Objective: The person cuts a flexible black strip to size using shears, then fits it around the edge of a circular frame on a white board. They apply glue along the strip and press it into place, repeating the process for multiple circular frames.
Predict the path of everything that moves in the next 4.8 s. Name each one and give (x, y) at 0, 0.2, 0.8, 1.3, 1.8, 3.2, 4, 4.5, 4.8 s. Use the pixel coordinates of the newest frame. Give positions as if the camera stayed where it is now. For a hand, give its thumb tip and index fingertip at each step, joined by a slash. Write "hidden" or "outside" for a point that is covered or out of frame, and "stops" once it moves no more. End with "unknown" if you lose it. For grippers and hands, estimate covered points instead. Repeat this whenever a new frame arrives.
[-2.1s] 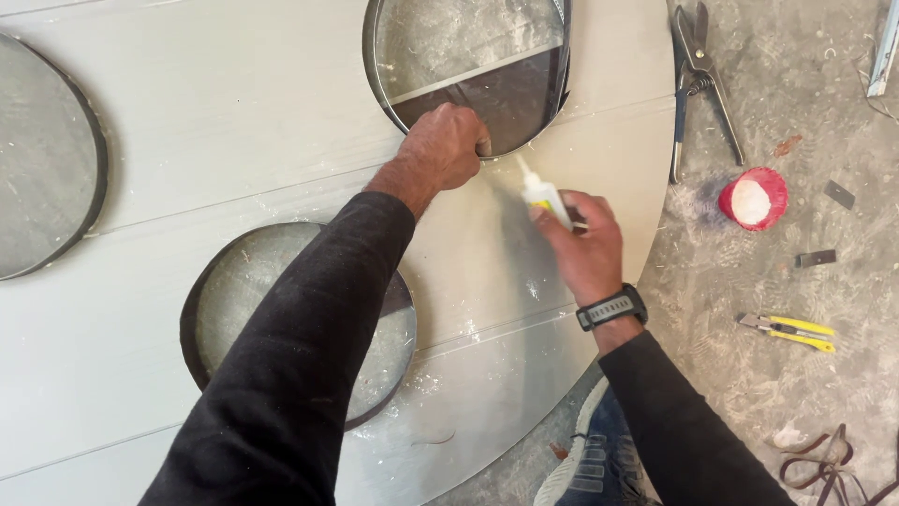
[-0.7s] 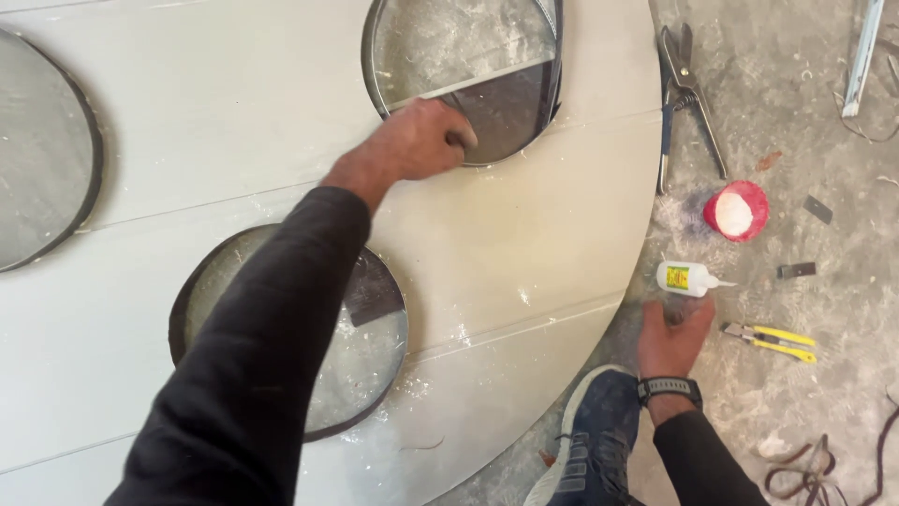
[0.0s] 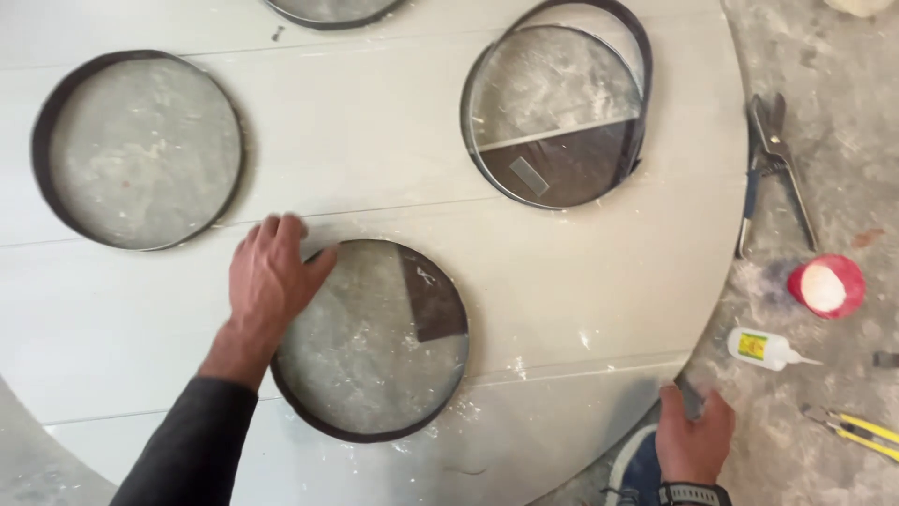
large round white board with four holes: (354, 134) (354, 134) (352, 143) (338, 159) (325, 167) (361, 257) (349, 247) (369, 232) (369, 232)
loose loop of flexible black strip: (558, 101) (558, 101) (558, 101) (558, 101) (558, 101) (558, 101) (558, 101) (533, 129) (525, 119)
left hand: (332, 252)/(300, 240) (307, 278)/(284, 281) (229, 204)/(225, 211) (219, 237)/(222, 242) (215, 252)/(210, 250) (239, 365)/(246, 361) (257, 396)/(261, 387) (503, 218)/(513, 217) (502, 216)/(506, 220)
right hand: (669, 385)/(695, 381) (661, 377)/(682, 375) (658, 382)/(685, 387) (692, 358)/(693, 357) (675, 357)/(691, 349) (721, 416)/(710, 389) (705, 436)/(697, 412) (535, 318)/(510, 284) (538, 319)/(513, 282)

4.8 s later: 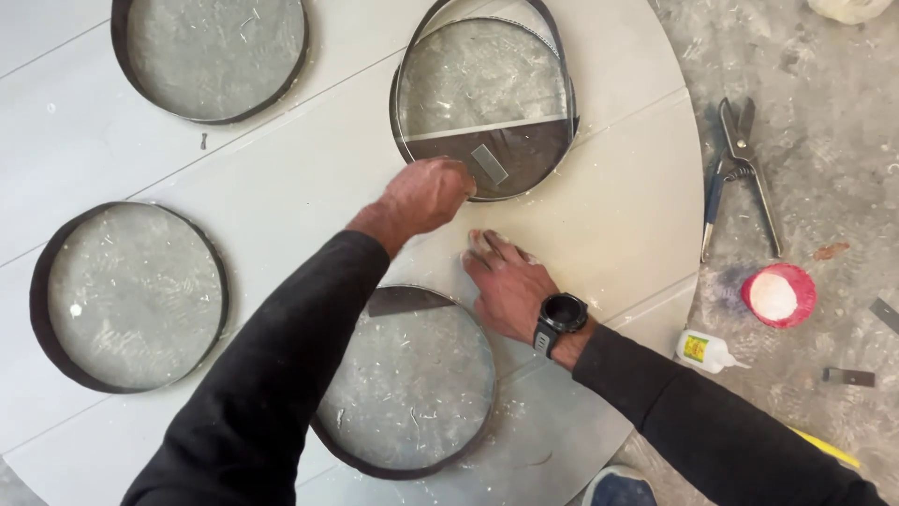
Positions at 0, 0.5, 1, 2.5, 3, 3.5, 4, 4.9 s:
loose loop of flexible black strip: (485, 93) (484, 88) (486, 86) (485, 95) (484, 103) (483, 111) stops
left hand: (461, 192)/(466, 197) (468, 198)/(468, 201) (464, 200)/(470, 196) (448, 196)/(471, 202) (456, 202)/(473, 206) (439, 196)/(472, 210) (459, 194)/(471, 202) (456, 195)/(467, 204)
right hand: (483, 296)/(464, 258) (482, 293)/(464, 255) (488, 293)/(466, 253) (797, 312)/(798, 315) (758, 304)/(757, 301) (736, 262)/(744, 266) (482, 222)/(491, 217) (491, 237)/(474, 218)

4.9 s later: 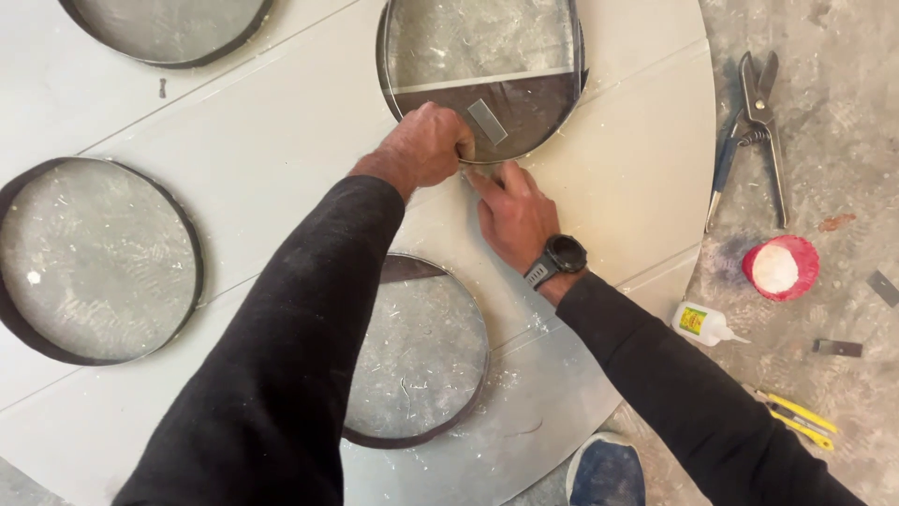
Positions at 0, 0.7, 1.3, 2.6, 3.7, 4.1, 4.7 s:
small white glue bottle with yellow label: (704, 325) (704, 325) (704, 325) (731, 329) (518, 197) (518, 203) (522, 208)
loose loop of flexible black strip: (482, 56) (483, 56) (482, 56) (483, 83) (499, 79) stops
right hand: (490, 200)/(472, 178) (489, 205)/(468, 178) (493, 197)/(473, 177) (712, 333)/(725, 341) (517, 209)/(539, 199) (515, 215)/(536, 203) (518, 219)/(538, 210)

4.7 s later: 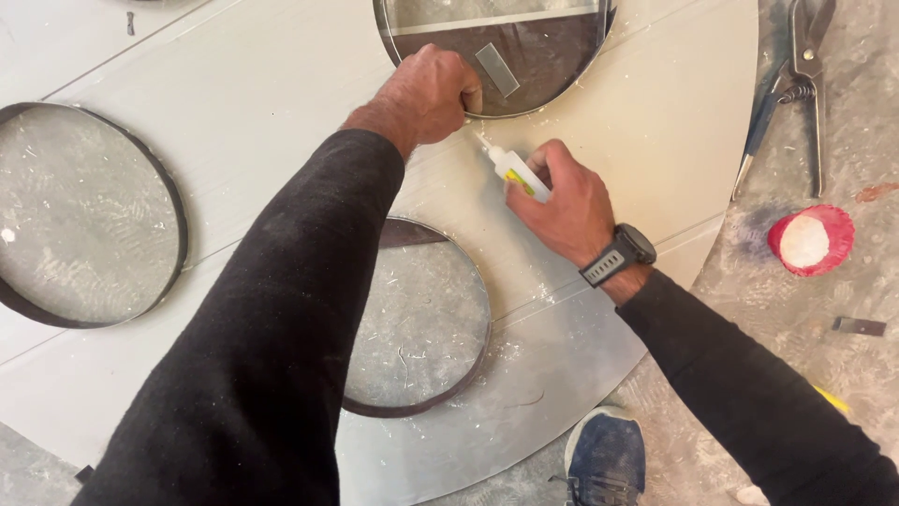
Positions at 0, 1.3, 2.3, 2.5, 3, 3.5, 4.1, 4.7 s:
small white glue bottle with yellow label: (518, 173) (654, 86) stops
loose loop of flexible black strip: (493, 20) (489, 13) (492, 5) (490, 5) (492, 3) (493, 2) (495, 0) (487, 11)
left hand: (434, 102)/(472, 119) (430, 106)/(470, 119) (428, 107)/(469, 120) (428, 107)/(469, 119) (427, 107)/(468, 120) (427, 107)/(470, 120) (430, 105)/(471, 119) (242, 154)/(196, 120)
right hand: (514, 185)/(536, 175) (632, 146)/(679, 105) (614, 174)/(633, 144) stops

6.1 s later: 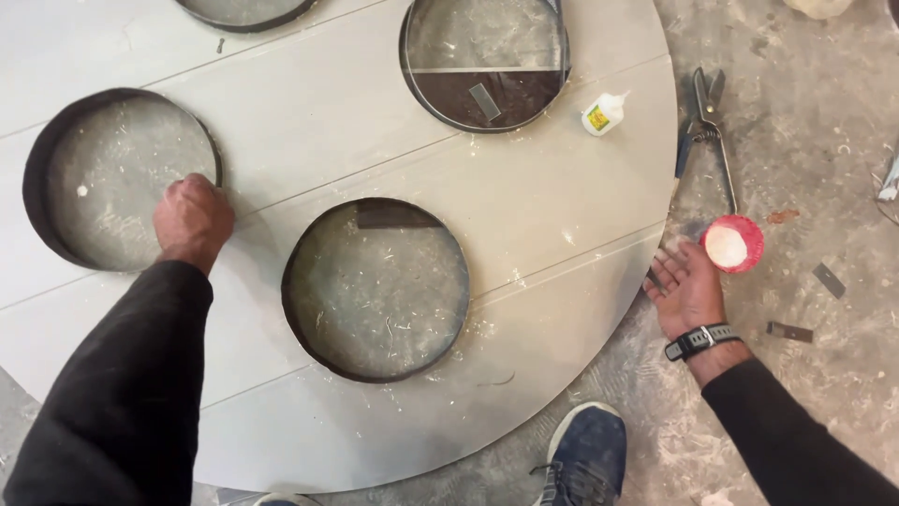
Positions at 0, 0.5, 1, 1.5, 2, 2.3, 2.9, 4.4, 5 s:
large round white board with four holes: (312, 115) (322, 135) (309, 149) (325, 157) (322, 161) (317, 161) (327, 159) stops
left hand: (208, 195)/(206, 205) (224, 228)/(223, 231) (216, 245)/(215, 249) (242, 250)/(236, 261) (242, 258)/(239, 264) (254, 263)/(241, 266) (370, 162)/(367, 152) (434, 129)/(442, 137) (438, 132)/(446, 134)
right hand: (684, 242)/(675, 242) (679, 250)/(674, 250) (650, 245)/(653, 249) (645, 225)/(662, 223) (631, 233)/(656, 227) (614, 265)/(643, 244) (484, 232)/(468, 210) (450, 216)/(433, 169) (726, 237)/(730, 234)

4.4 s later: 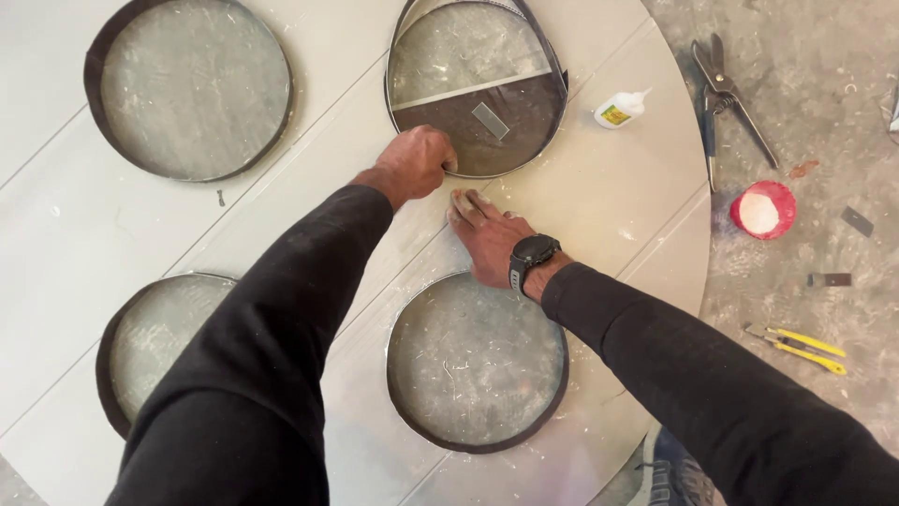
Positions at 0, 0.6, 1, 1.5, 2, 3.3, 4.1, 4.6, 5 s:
loose loop of flexible black strip: (476, 77) (492, 74) (493, 81) (493, 91) (487, 91) (482, 88) stops
right hand: (480, 259)/(450, 212) (764, 222)/(766, 218) (756, 216)/(776, 232) (772, 223)/(779, 223) (528, 198)/(530, 193) (484, 211)/(461, 193) (492, 214)/(468, 193) (486, 213)/(463, 195) (484, 212)/(459, 194)

